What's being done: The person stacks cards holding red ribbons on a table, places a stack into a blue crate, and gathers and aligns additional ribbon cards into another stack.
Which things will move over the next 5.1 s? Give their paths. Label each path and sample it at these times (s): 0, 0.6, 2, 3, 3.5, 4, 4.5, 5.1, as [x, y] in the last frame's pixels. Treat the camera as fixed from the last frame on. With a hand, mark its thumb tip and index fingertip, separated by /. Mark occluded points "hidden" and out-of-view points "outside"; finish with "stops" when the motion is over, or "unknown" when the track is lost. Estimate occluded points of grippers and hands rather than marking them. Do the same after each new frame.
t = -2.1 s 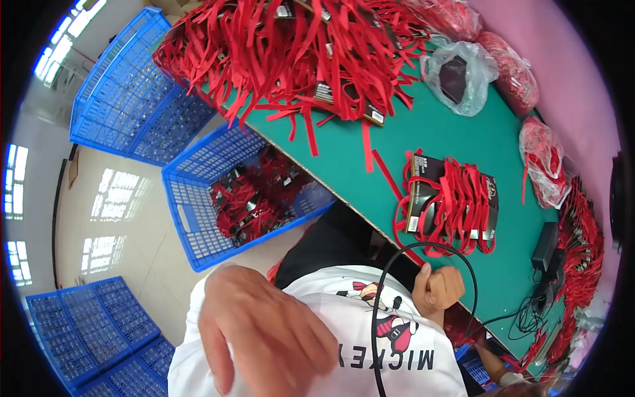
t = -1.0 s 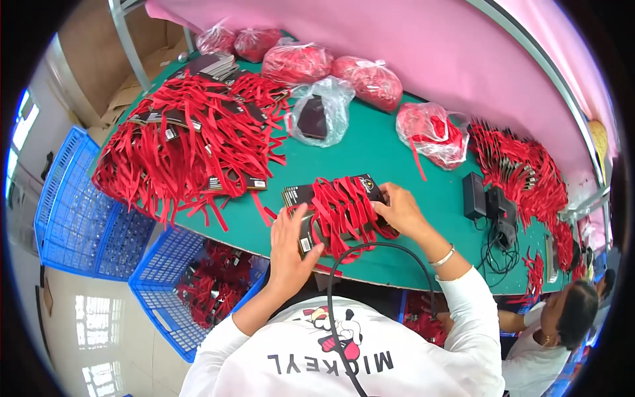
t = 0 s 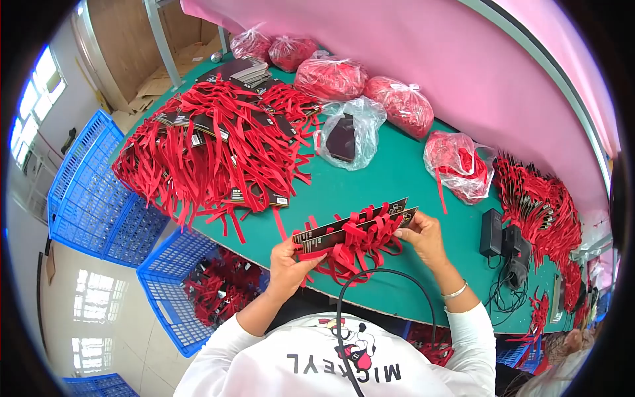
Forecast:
black card with red ribbons: hidden hidden hidden [228, 103] [242, 68] [372, 196] hidden hidden
left hand: [325, 252]/[321, 237] [336, 242]/[334, 225] [310, 178]/[299, 174] [196, 92]/[178, 87] [205, 74]/[198, 70] [326, 193]/[323, 187] [318, 214]/[327, 213] [198, 132]/[190, 131]
right hand: [396, 235]/[397, 224] [359, 235]/[358, 205] [366, 247]/[376, 223] [355, 236]/[365, 215] [355, 235]/[365, 214] [356, 242]/[362, 217] [358, 246]/[362, 211] [360, 241]/[363, 222]

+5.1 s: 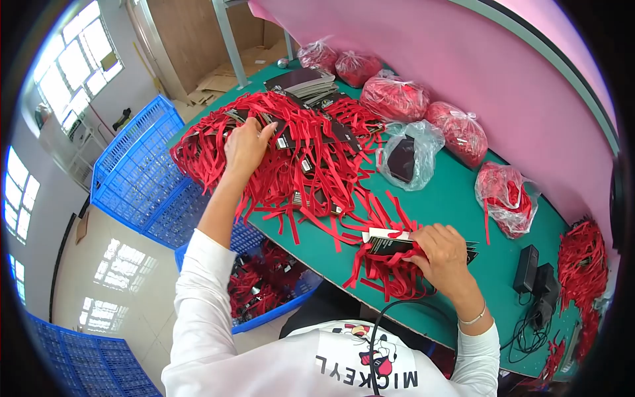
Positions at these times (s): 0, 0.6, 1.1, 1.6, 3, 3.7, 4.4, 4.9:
black card with red ribbons: [298, 131] [393, 179] hidden hidden hidden hidden hidden hidden
left hand: [269, 133]/[260, 131] [352, 201]/[345, 207] [248, 124]/[249, 127] [303, 146]/[301, 148] [312, 205]/[318, 185] [375, 236]/[386, 223] stops
right hand: [410, 257]/[416, 239] [412, 261]/[421, 246] [410, 262]/[421, 248] [410, 262]/[422, 248] [407, 264]/[411, 221] [420, 269]/[426, 254] [429, 281]/[438, 274] [429, 278]/[433, 252]

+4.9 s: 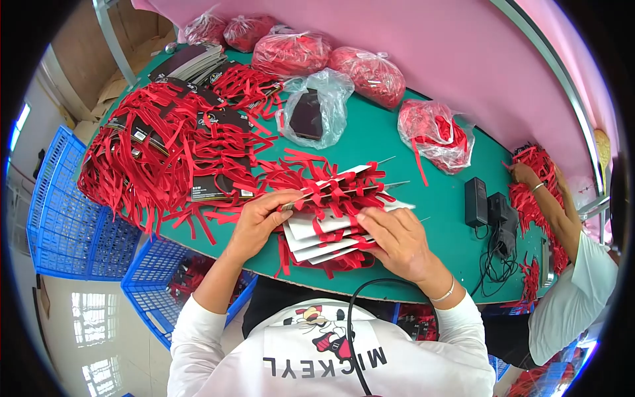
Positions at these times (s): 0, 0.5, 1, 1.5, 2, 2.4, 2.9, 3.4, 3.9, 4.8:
stack of black cards with red ribbons: [344, 218] [327, 223] [330, 220] [332, 222] [337, 222] [342, 225] [338, 225] [346, 221] [340, 218] [336, 226]
small bunch of black cards with red ribbons: hidden hidden [156, 113] [159, 105] [196, 94] [331, 146] [341, 166] [309, 113] [337, 190] hidden
left hand: [289, 215]/[300, 196] [295, 222]/[311, 205] [116, 120]/[114, 137] [121, 115]/[110, 127] [133, 110]/[127, 93] [272, 147]/[267, 137] [293, 178]/[290, 167] [237, 142]/[228, 126] [311, 192]/[320, 179] [178, 166]/[181, 154]
right hand: [369, 246]/[364, 218] [360, 234]/[350, 194] [360, 227]/[355, 195] [361, 228]/[355, 196] [361, 229]/[355, 197] [361, 230]/[355, 200] [364, 230]/[356, 201] [370, 247]/[364, 225] [363, 219]/[366, 164] [368, 263]/[359, 207]

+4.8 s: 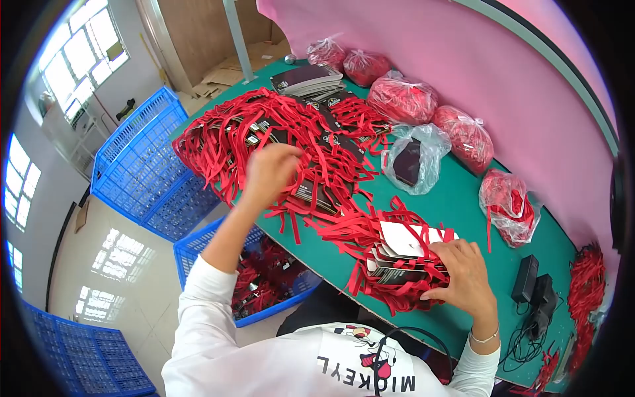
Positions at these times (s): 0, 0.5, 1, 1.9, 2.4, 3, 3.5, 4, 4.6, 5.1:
stack of black cards with red ribbons: [412, 260] [414, 261] [415, 262] [417, 266] [416, 265] [417, 266] [417, 266] [420, 260] [427, 258] [431, 255]
bunch of black cards with red ribbons: hidden [295, 133] [297, 136] [336, 175] [344, 178] [350, 171] [407, 177] [424, 225] hidden hidden
left hand: [297, 169]/[302, 160] [287, 146]/[282, 158] [285, 156]/[280, 149] [322, 197]/[316, 196] [323, 192]/[322, 200] [340, 187]/[336, 179] [363, 201]/[364, 186] [402, 235]/[412, 224] [389, 286]/[409, 231] [390, 285]/[407, 227]

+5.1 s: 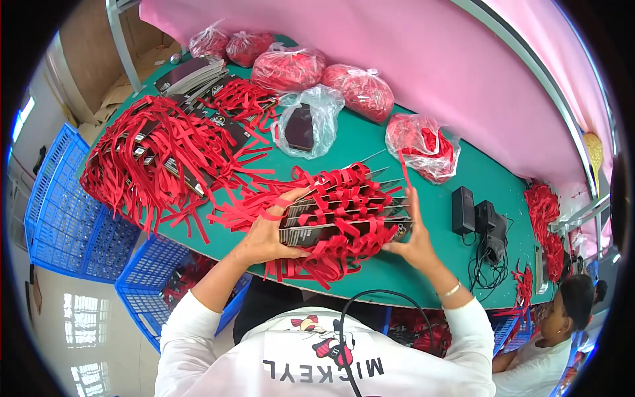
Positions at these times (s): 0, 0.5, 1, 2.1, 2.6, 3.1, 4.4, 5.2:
stack of black cards with red ribbons: [342, 213] [328, 177] [326, 189] [308, 187] [326, 182] [337, 195] [322, 155] [262, 200]
left hand: [308, 257]/[306, 192] [295, 212]/[297, 174] [283, 224]/[287, 177] [272, 213]/[261, 193] [308, 227]/[279, 201] [269, 235]/[259, 208] [295, 214]/[231, 131] [242, 239]/[237, 200]
right hand: [380, 250]/[414, 187] [373, 199]/[365, 159] [371, 212]/[378, 164] [381, 170]/[362, 155] [378, 176]/[348, 163] [368, 182]/[344, 173] [333, 209]/[341, 156] [253, 202]/[267, 146]

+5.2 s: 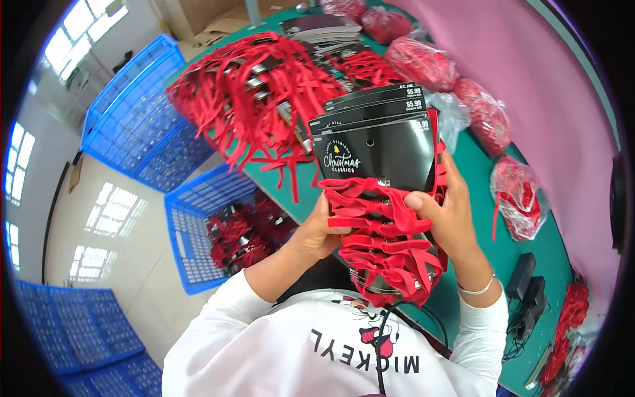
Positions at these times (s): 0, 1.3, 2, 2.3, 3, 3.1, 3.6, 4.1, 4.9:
stack of black cards with red ribbons: [379, 189] [205, 229] [234, 221] [245, 225] [239, 238] stops
left hand: [352, 223]/[354, 177] [187, 242]/[194, 231] [215, 232]/[221, 225] [226, 234]/[232, 229] [209, 223]/[208, 222] [202, 206]/[200, 199] outside outside unknown
right hand: [399, 199]/[417, 143] [431, 246]/[440, 221] [426, 244]/[430, 224] [426, 244]/[430, 225] [425, 242]/[430, 222] [425, 242]/[430, 223] [430, 247]/[435, 228] [431, 249]/[436, 231] [432, 252]/[439, 235]

